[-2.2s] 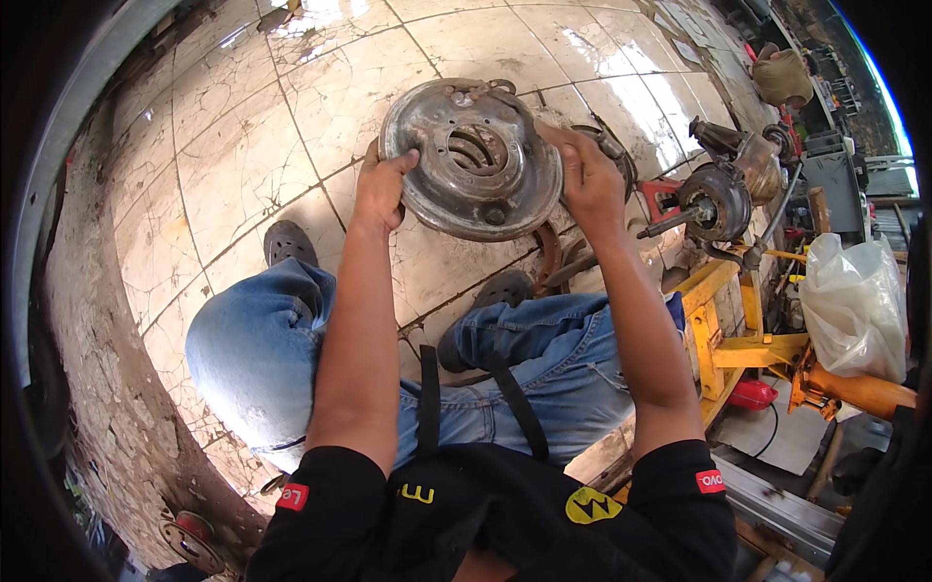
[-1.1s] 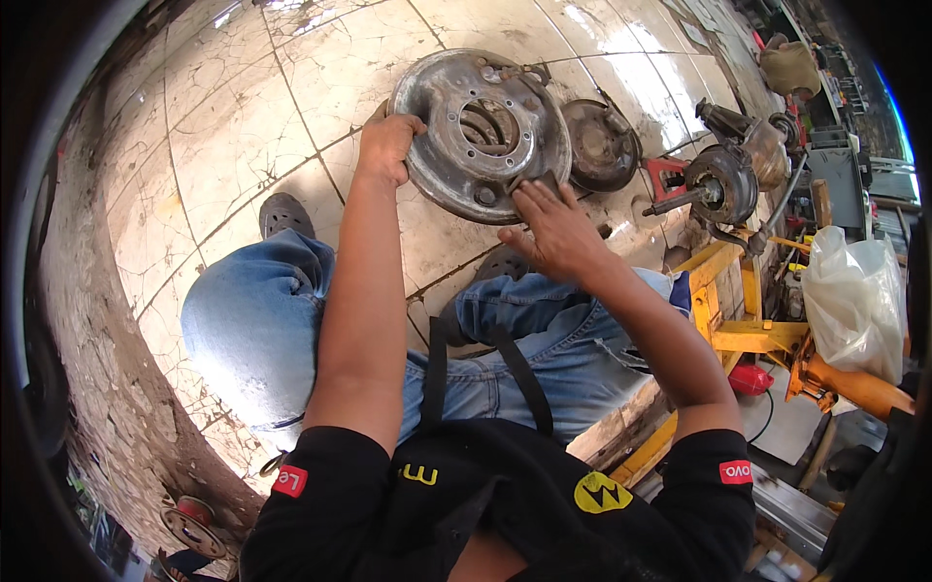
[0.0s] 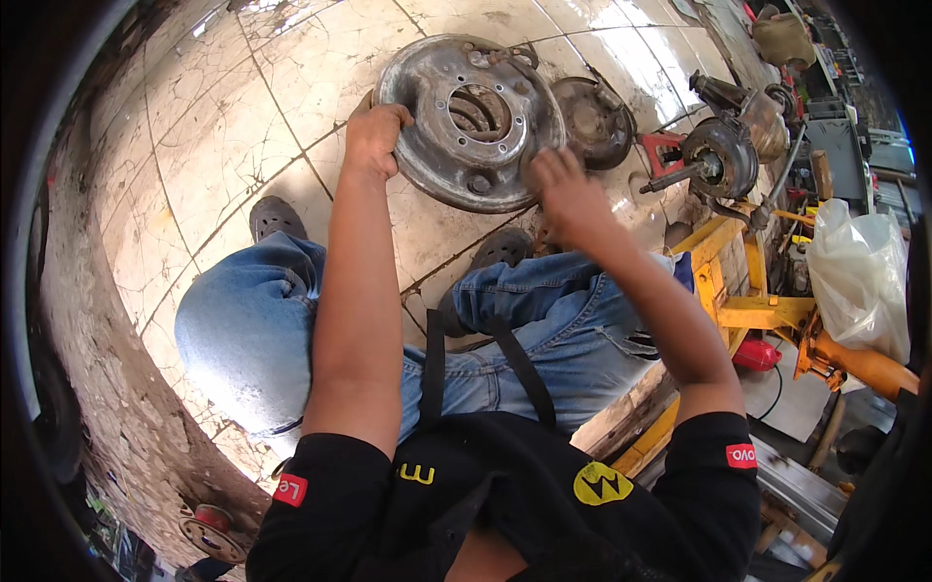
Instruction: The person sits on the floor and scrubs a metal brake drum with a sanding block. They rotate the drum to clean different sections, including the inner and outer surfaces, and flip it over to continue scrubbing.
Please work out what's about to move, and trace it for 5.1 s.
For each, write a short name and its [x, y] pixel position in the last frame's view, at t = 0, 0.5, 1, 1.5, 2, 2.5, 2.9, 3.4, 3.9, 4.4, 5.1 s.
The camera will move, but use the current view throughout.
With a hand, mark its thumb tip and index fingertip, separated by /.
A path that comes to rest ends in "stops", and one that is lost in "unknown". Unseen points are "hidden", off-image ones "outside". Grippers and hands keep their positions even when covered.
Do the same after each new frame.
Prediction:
round metal brake drum plate: [475, 118] [475, 118] [480, 118] [479, 123] [487, 121] stops
brown sanding block: [545, 166] [524, 180] [563, 138] [542, 174] [558, 154] [560, 155] [565, 148] [546, 181] [558, 171] [567, 160] [574, 152]
left hand: [407, 115]/[401, 89] [406, 117]/[401, 98] [413, 114]/[409, 93] [414, 118]/[407, 91] [422, 111]/[418, 87] [422, 113]/[418, 89] [433, 109]/[424, 94] [426, 116]/[413, 83] [429, 113]/[424, 85] stops
right hand: [552, 215]/[535, 167] [536, 223]/[522, 172] [554, 176]/[546, 136] [541, 194]/[541, 159] [545, 187]/[548, 152] [544, 194]/[548, 159] [553, 191]/[554, 153] [546, 212]/[542, 168] [549, 205]/[546, 164] [545, 206]/[545, 165] [549, 192]/[553, 159]

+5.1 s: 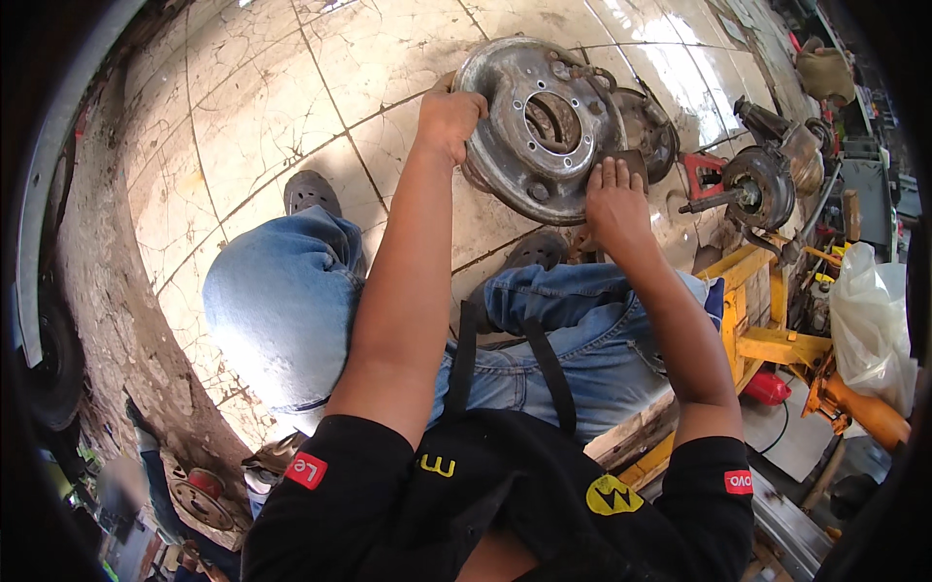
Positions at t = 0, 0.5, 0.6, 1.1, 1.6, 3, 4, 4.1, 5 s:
round metal brake drum plate: [546, 127] [534, 122] [532, 121] [549, 120] [537, 119] stops
brown sanding block: [622, 164] [595, 189] [569, 190] [594, 183] [554, 193] [584, 173] [604, 121] [562, 128] [516, 72]
left hand: [482, 106]/[477, 81] [461, 94]/[491, 95] [466, 98]/[493, 97] [494, 98]/[516, 97] [472, 97]/[496, 94] [466, 99]/[464, 80] [462, 73]/[456, 74] [468, 74]/[461, 74] [446, 70]/[460, 78]
right hand: [594, 201]/[601, 168] [561, 207]/[568, 189] [556, 212]/[562, 195] [588, 216]/[588, 181] [565, 214]/[561, 182] [585, 205]/[590, 171] [586, 147]/[593, 133] [560, 150]/[573, 128] [504, 105]/[489, 77]

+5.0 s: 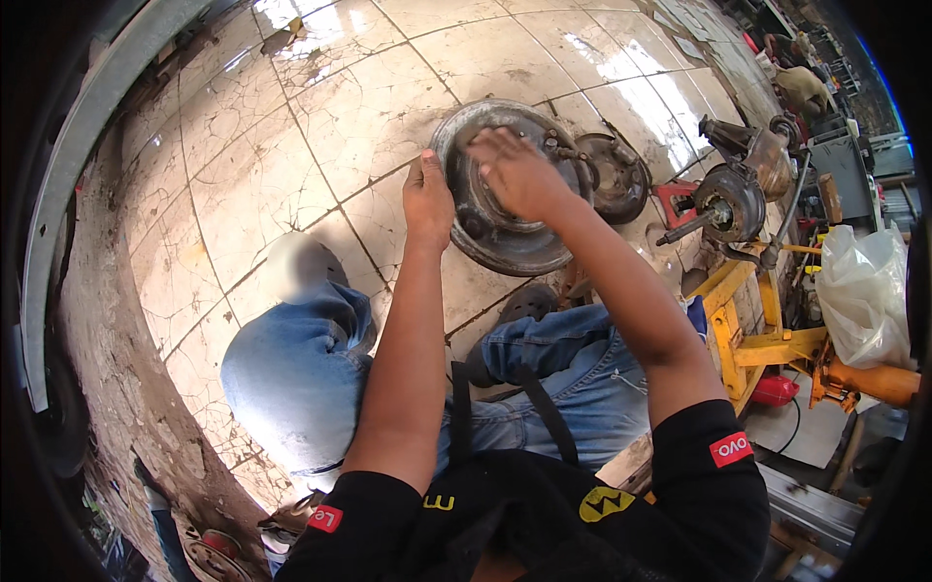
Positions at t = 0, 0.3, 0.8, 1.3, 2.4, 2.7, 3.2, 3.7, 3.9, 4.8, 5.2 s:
brown sanding block: [488, 143] [506, 136] [528, 149] [545, 194] [540, 201] [547, 199] [543, 212] [543, 200] [549, 197] [539, 194] [551, 191]
left hand: [426, 150]/[439, 154] [424, 152]/[438, 158] [423, 150]/[436, 158] [416, 146]/[417, 157] [420, 151]/[412, 172] [419, 158]/[409, 172] [424, 159]/[411, 154] [430, 158]/[417, 144] stops
right hand: [480, 176]/[464, 150] [484, 166]/[472, 141] [538, 166]/[539, 142] [529, 233]/[530, 204] [517, 231]/[527, 192] [519, 230]/[524, 199] [519, 236]/[527, 205] [518, 229]/[526, 200] [518, 228]/[525, 201] [522, 223]/[530, 195] [524, 224]/[532, 198]

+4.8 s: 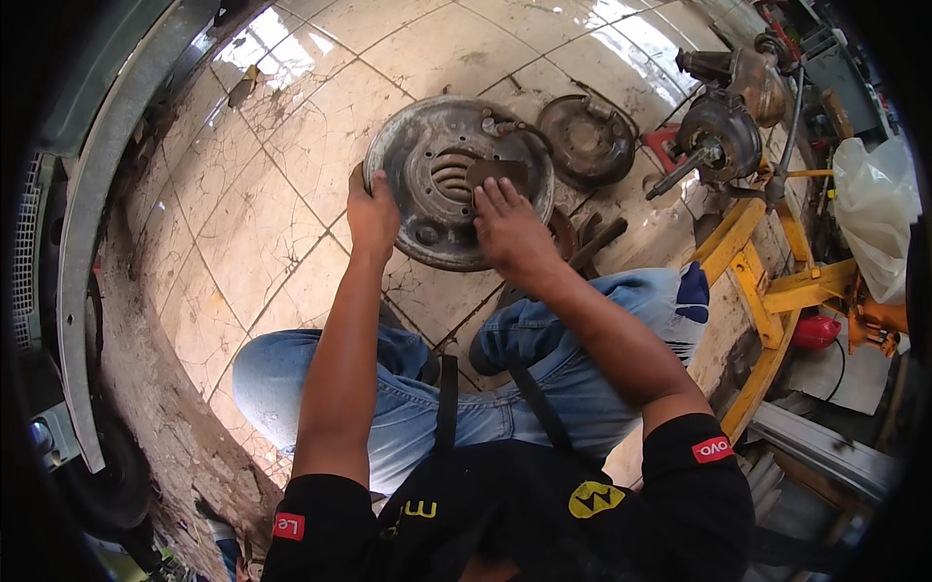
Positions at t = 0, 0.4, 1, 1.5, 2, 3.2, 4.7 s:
brown sanding block: [498, 178] [510, 172] [493, 183] [503, 180] [490, 194] [459, 207] [487, 241]
right hand: [486, 211]/[490, 180] [488, 212]/[493, 183] [479, 218]/[484, 189] [493, 217]/[498, 183] [484, 231]/[482, 200] [476, 247]/[470, 212] [488, 261]/[485, 242]

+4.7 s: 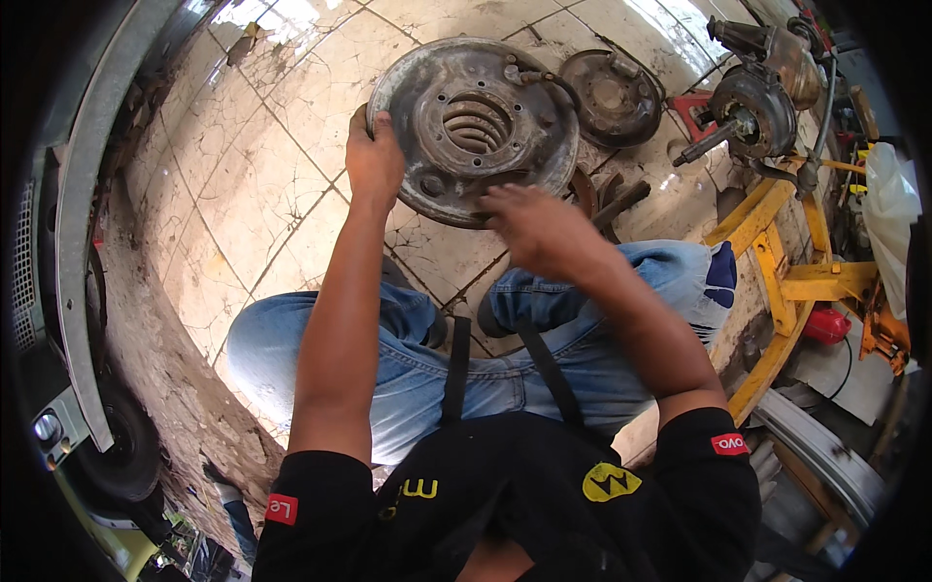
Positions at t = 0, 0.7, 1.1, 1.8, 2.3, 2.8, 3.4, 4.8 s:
brown sanding block: [502, 198] [476, 189] [466, 184] [456, 160] [457, 159] [454, 158] [458, 162] [484, 162]
left hand: [383, 111]/[375, 105] [383, 108]/[376, 103] [384, 106]/[378, 102] [384, 106]/[398, 102] stops
right hand: [503, 221]/[501, 199] [495, 228]/[486, 196] [474, 237]/[463, 199] [449, 223]/[444, 176] [457, 204]/[446, 177] [453, 200]/[443, 173] [466, 204]/[455, 178] [476, 200]/[470, 180]

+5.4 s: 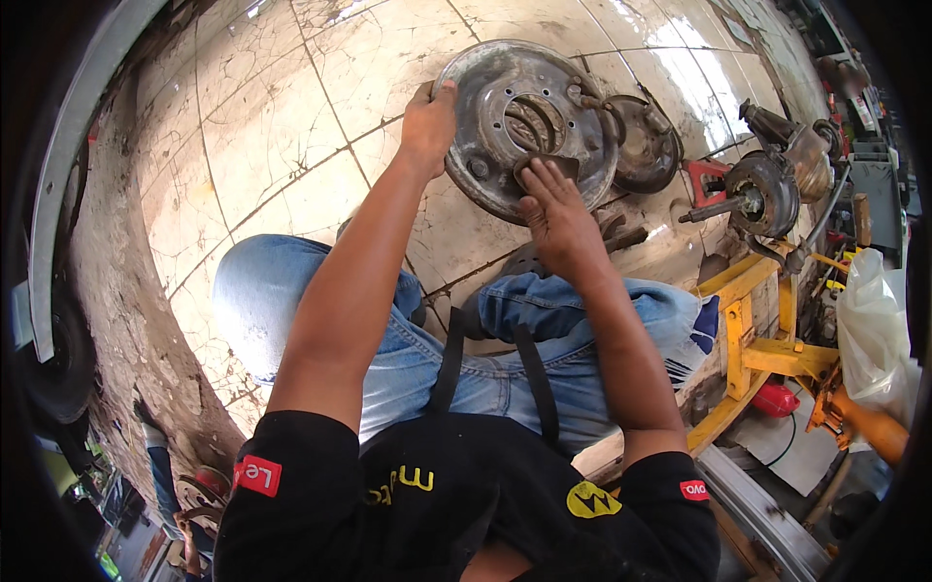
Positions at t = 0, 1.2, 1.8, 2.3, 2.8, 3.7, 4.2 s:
brown sanding block: [548, 172] [639, 165] [624, 186] [622, 149] [619, 146] [638, 147] [515, 69]
left hand: [451, 81]/[452, 86] [439, 84]/[445, 89] [448, 82]/[445, 87] [425, 126]/[417, 124] [437, 101]/[432, 110] [452, 128]/[440, 113] [470, 143]/[463, 114]
right hand: [526, 200]/[532, 170] [651, 175]/[637, 165] [614, 174]/[604, 174] [609, 146]/[604, 148] [608, 141]/[603, 138] [641, 145]/[637, 150] [529, 83]/[518, 63]

